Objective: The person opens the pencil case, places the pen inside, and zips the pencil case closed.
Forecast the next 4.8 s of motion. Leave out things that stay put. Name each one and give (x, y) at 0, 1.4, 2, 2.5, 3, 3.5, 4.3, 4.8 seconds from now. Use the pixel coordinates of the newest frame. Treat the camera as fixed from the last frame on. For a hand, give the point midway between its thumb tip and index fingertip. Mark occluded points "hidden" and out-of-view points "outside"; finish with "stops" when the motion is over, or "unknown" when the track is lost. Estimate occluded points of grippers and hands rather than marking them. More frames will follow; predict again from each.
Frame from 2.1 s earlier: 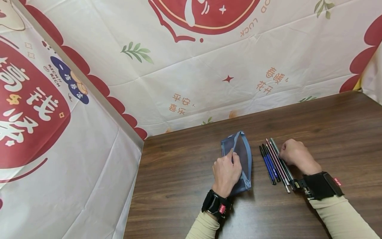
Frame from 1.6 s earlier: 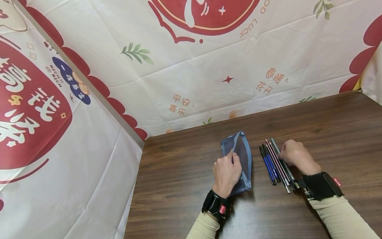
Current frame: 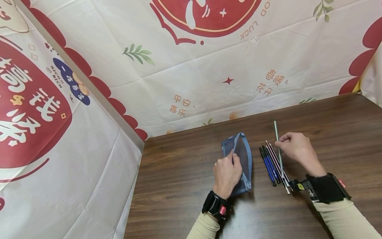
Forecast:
teal pencil: (279, 149) (276, 142) (273, 139) (271, 136) (267, 138) (263, 139) (260, 141) (258, 143)
right hand: (284, 143) (284, 135) (282, 133) (280, 132) (276, 133) (272, 135) (268, 137) (266, 138)

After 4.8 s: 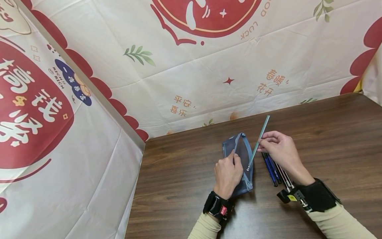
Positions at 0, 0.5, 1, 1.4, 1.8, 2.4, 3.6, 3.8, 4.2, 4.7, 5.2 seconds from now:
teal pencil: (258, 143) (257, 144) (255, 145) (252, 149) (250, 152) (242, 158) (247, 161) (248, 161) (247, 160) (242, 157) (238, 152)
right hand: (266, 139) (265, 140) (263, 141) (261, 144) (258, 147) (254, 152) (267, 145) (267, 145) (265, 144) (268, 144) (284, 153)

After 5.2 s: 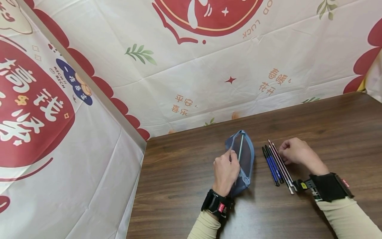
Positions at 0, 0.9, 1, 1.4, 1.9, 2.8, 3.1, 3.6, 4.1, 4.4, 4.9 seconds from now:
black striped pencil: (284, 167) (284, 167) (284, 167) (285, 167) (286, 166) (286, 163) (287, 159) (285, 153) (285, 146) (285, 144) (284, 140)
right hand: (287, 153) (287, 158) (287, 159) (289, 158) (287, 159) (290, 155) (290, 151) (289, 141) (291, 136) (292, 133) (293, 130)

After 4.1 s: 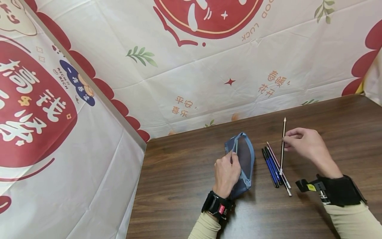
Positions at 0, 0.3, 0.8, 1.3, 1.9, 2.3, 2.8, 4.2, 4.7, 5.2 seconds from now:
black striped pencil: (283, 146) (283, 144) (282, 140) (283, 136) (280, 136) (278, 136) (270, 140) (254, 149) (251, 153) (249, 156)
right hand: (290, 137) (290, 134) (292, 132) (293, 130) (290, 129) (288, 131) (280, 134) (262, 144) (260, 146) (258, 148)

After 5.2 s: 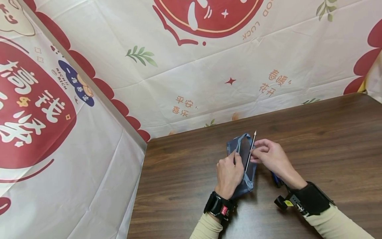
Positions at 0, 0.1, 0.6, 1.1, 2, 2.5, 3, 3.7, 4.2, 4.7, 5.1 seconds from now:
black striped pencil: (249, 155) (250, 156) (247, 157) (242, 157) (241, 154) stops
right hand: (259, 148) (258, 148) (256, 151) (253, 154) (270, 145) (276, 155) (282, 156) (284, 159) stops

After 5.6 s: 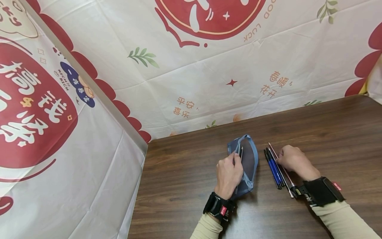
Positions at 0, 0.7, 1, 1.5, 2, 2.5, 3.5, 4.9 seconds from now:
red striped pencil: (282, 165) (282, 165) (282, 162) (282, 156) (282, 153) (282, 149) (284, 136) (283, 136)
right hand: (286, 162) (284, 162) (284, 160) (285, 151) (285, 149) (286, 145) (292, 135) (291, 134)

